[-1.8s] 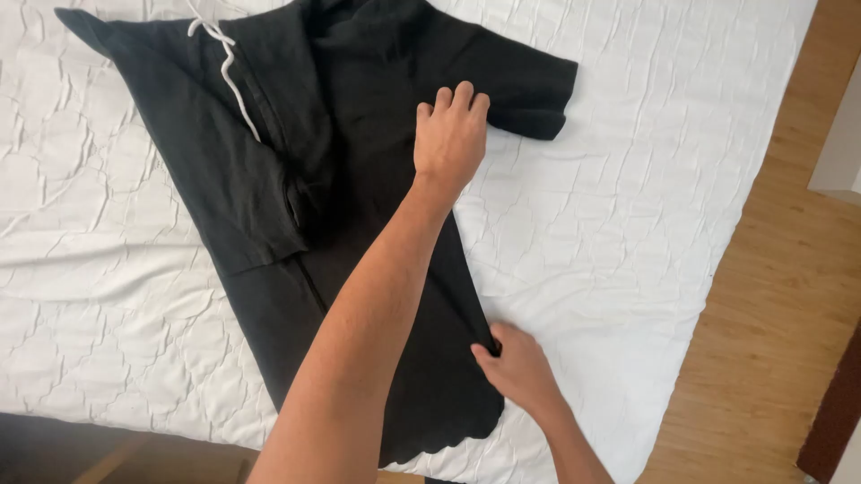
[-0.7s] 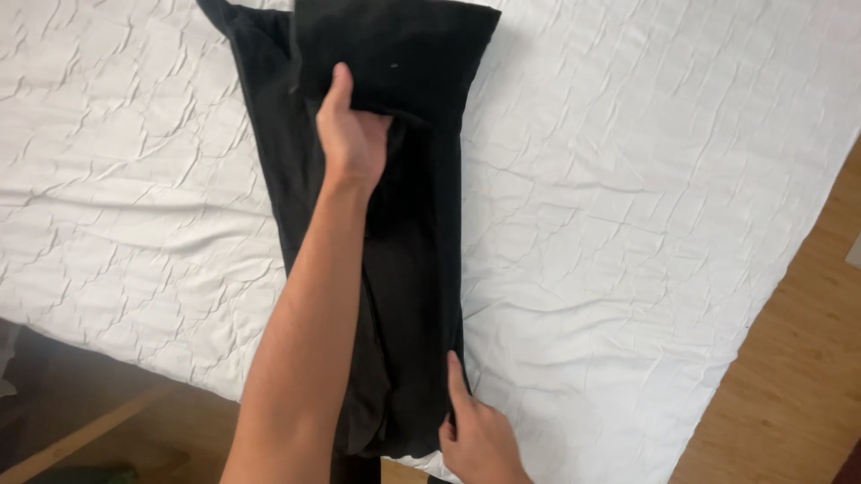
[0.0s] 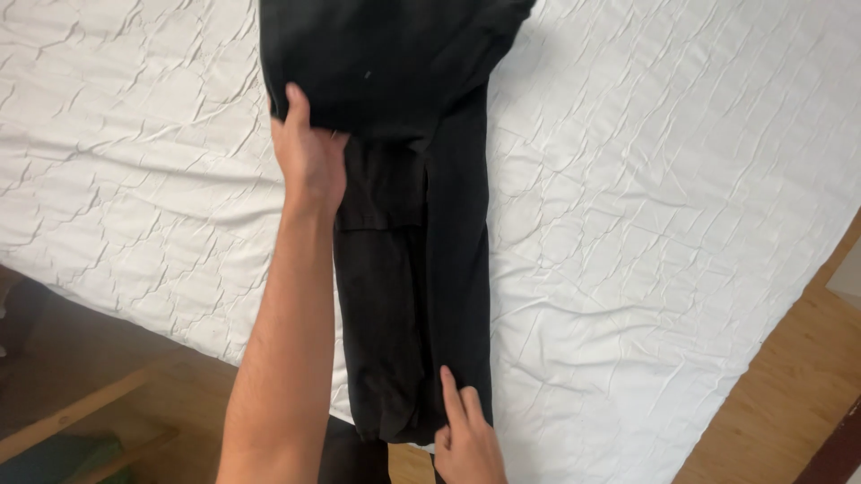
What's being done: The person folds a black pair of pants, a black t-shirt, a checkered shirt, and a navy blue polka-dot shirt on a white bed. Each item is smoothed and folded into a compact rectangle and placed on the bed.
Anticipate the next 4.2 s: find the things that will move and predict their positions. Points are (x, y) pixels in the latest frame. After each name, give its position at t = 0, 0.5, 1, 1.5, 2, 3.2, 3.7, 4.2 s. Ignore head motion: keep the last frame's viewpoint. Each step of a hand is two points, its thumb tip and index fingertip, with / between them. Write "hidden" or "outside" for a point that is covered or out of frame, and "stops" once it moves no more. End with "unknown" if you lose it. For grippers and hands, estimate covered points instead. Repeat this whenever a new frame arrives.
black garment with white drawstring: (410, 195) (397, 195) (410, 181) (410, 182) (414, 185) (412, 176) (410, 174) (413, 181)
left hand: (291, 86)/(301, 65) (303, 118)/(225, 89) (459, 184)/(443, 126) (318, 59)/(249, 33) (241, 111)/(237, 106) (426, 208)/(422, 147) (429, 228)/(408, 182) (422, 187)/(418, 139)
right hand: (454, 428)/(448, 364) (430, 404)/(417, 355) (465, 78)/(475, 29) (452, 70)/(465, 12) (446, 62)/(459, 11) (470, 163)/(463, 136) (452, 214)/(459, 174) (418, 110)/(420, 76)

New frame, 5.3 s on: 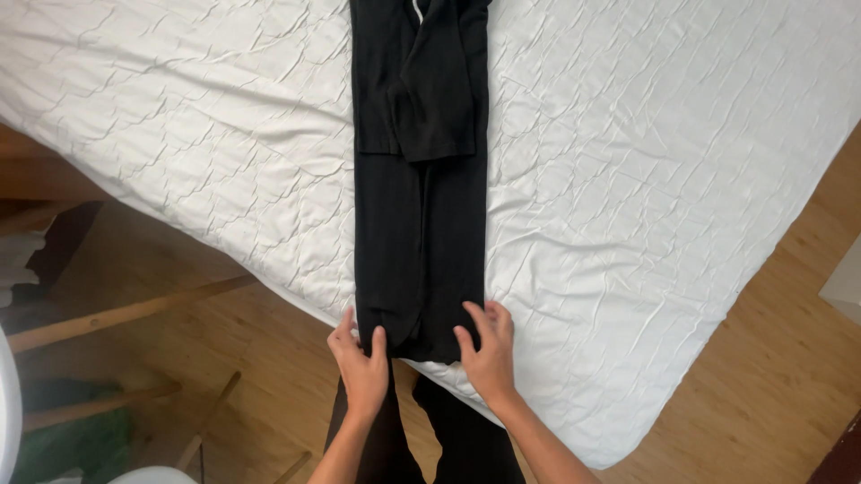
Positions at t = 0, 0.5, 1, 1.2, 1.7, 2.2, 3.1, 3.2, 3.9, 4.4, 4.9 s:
black garment with white drawstring: (421, 141) (422, 147) (423, 114) (423, 111) (430, 111) (422, 106) (424, 93) (424, 97) (423, 110) (404, 203) (412, 160)
left hand: (380, 329)/(347, 307) (365, 305)/(378, 297) (372, 179)/(359, 182) (371, 175)/(350, 174) (426, 193)/(442, 167) (395, 165)/(373, 122) (402, 126)/(410, 94) (416, 148)/(440, 126) (421, 174)/(451, 155) (400, 271)/(421, 264) (377, 143)/(376, 135)
right hand: (451, 333)/(459, 305) (482, 299)/(479, 287) (467, 181)/(482, 154) (478, 182)/(500, 149) (442, 252)/(425, 214) (463, 189)/(464, 147) (470, 156)/(462, 129) (445, 204)/(433, 179) (432, 236)/(420, 206) (420, 285)/(402, 288) (427, 113)/(427, 87)

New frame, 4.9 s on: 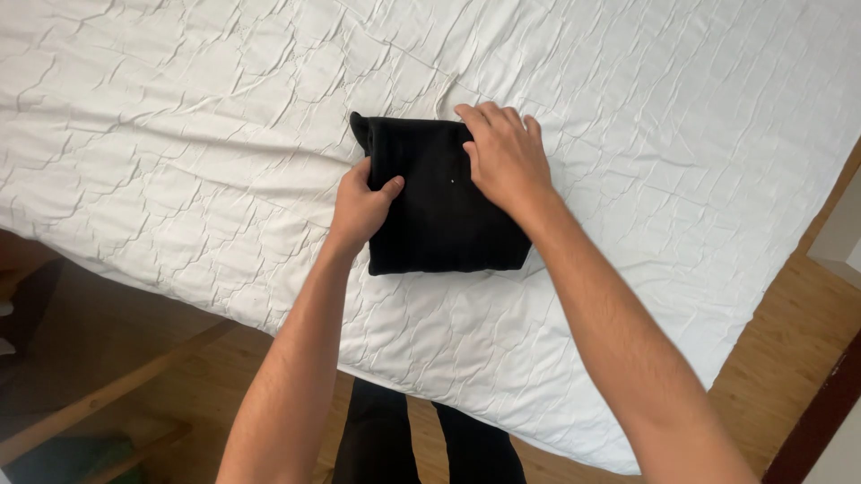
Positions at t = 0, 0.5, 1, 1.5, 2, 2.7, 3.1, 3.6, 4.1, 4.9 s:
black garment with white drawstring: (444, 196) (448, 211) (445, 214) (445, 197) (425, 212) (374, 190) (370, 186) (373, 194) (422, 77) (422, 77)
left hand: (401, 180)/(395, 168) (463, 211)/(466, 169) (438, 198)/(422, 154) (401, 264)/(392, 233) (355, 250)/(322, 183) (325, 162)/(273, 114) (375, 182)/(379, 143) (370, 208)/(369, 166) outside outside
right hand: (464, 150)/(457, 118) (449, 210)/(460, 163) (465, 199)/(494, 161) (442, 276)/(433, 212) (471, 277)/(459, 217) (409, 215)/(454, 188) (380, 196)/(389, 152) (376, 211)/(391, 165) (311, 474)/(295, 420) outside

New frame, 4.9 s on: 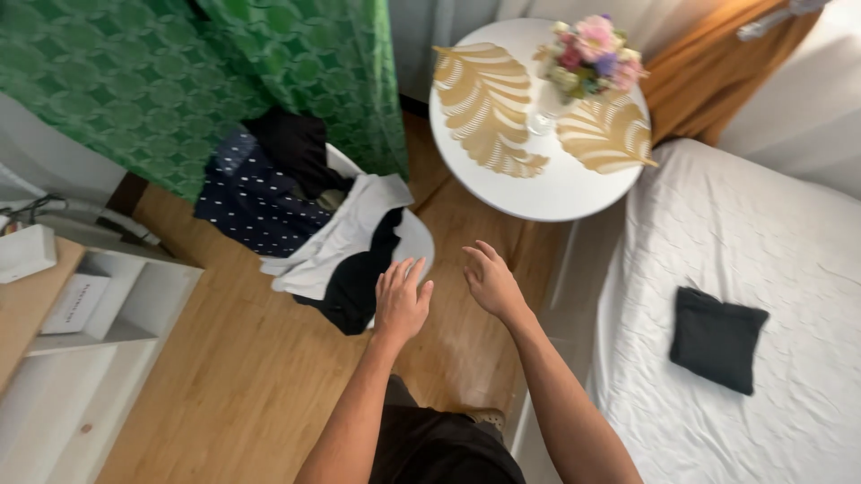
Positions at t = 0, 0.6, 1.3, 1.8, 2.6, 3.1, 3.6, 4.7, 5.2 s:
black t-shirt: (293, 145) (293, 145) (281, 134) (248, 106) (257, 129) (449, 328) outside outside outside
left hand: (429, 284)/(420, 259) (321, 232)/(309, 207) (251, 178)/(241, 153) (231, 180)/(230, 157) (312, 179)/(312, 127) (440, 255)/(453, 266) outside outside outside
right hand: (468, 269)/(468, 248) (350, 223)/(342, 202) (286, 159)/(301, 135) (275, 110)/(282, 108) (327, 112)/(315, 123) (513, 374)/(523, 364) outside outside outside

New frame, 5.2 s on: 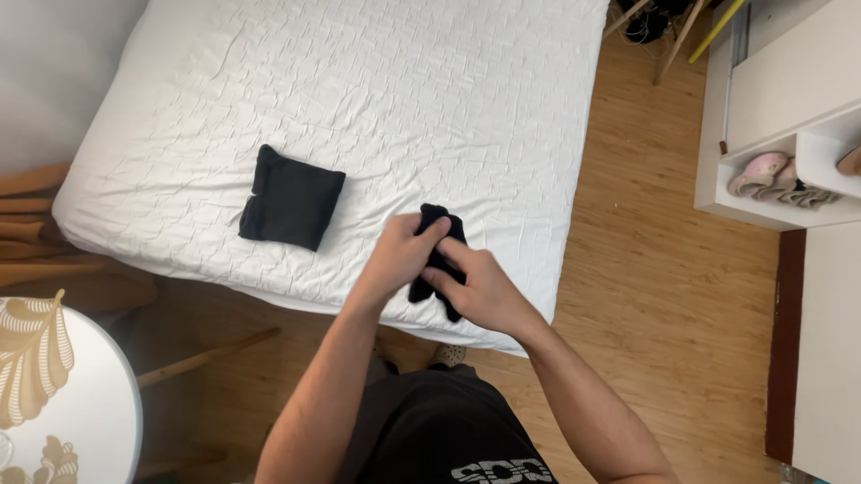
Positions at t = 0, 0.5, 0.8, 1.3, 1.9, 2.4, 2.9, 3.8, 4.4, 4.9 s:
black t-shirt: (439, 258) (468, 217) (457, 233) (482, 249) (445, 240) (433, 194) (434, 202) (418, 198) (429, 187) (456, 190)
left hand: (444, 217)/(445, 242) (461, 225)/(467, 230) (394, 187)/(398, 179) (365, 257)/(357, 263) (385, 148)/(380, 143) (405, 112)/(400, 114) (395, 121)/(393, 120) (378, 185)/(361, 175) (390, 239)/(384, 223) (460, 233)/(448, 214)
right hand: (431, 270)/(427, 258) (483, 229)/(499, 184) (535, 208)/(528, 198) (599, 248)/(577, 242) (537, 189)/(537, 189) (505, 143)/(505, 145) (507, 158)/(509, 156) (379, 132)/(377, 127) (397, 138)/(388, 126) (475, 155)/(475, 144)

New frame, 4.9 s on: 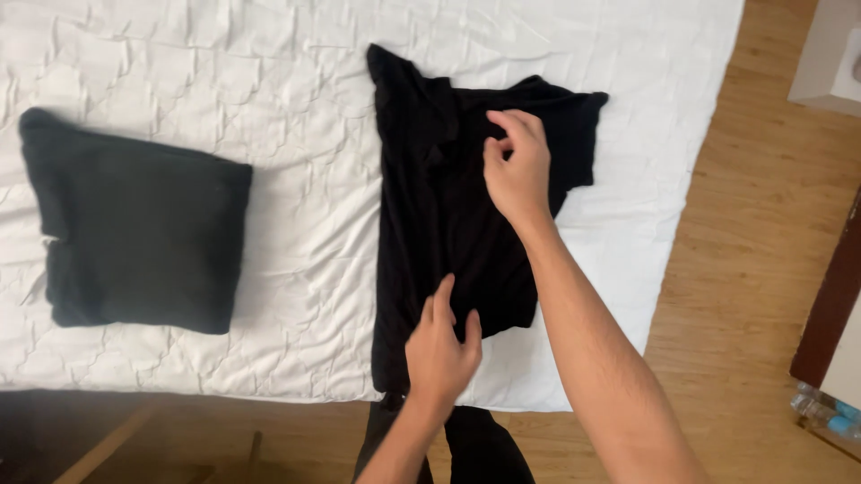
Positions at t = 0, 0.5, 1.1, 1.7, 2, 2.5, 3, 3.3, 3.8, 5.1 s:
black t-shirt: (457, 222) (471, 198) (454, 204) (460, 207) (462, 216) (441, 210) (435, 211) (437, 206) (443, 204) (436, 194)
left hand: (473, 315)/(447, 275) (575, 181)/(576, 133) (519, 121)/(516, 104) (456, 101)/(436, 91) (447, 161)/(435, 145) (400, 363)/(361, 332) (408, 377)/(390, 349) (401, 365)/(397, 316) (379, 338)/(414, 313) (384, 224)/(371, 210)
right hand: (485, 139)/(484, 113) (541, 222)/(543, 229) (520, 300)/(529, 271) (482, 311)/(470, 283) (480, 315)/(472, 299) (483, 326)/(497, 308) (454, 394)/(453, 356) (497, 318)/(498, 305) (487, 330)/(476, 299) (483, 242)/(475, 214)

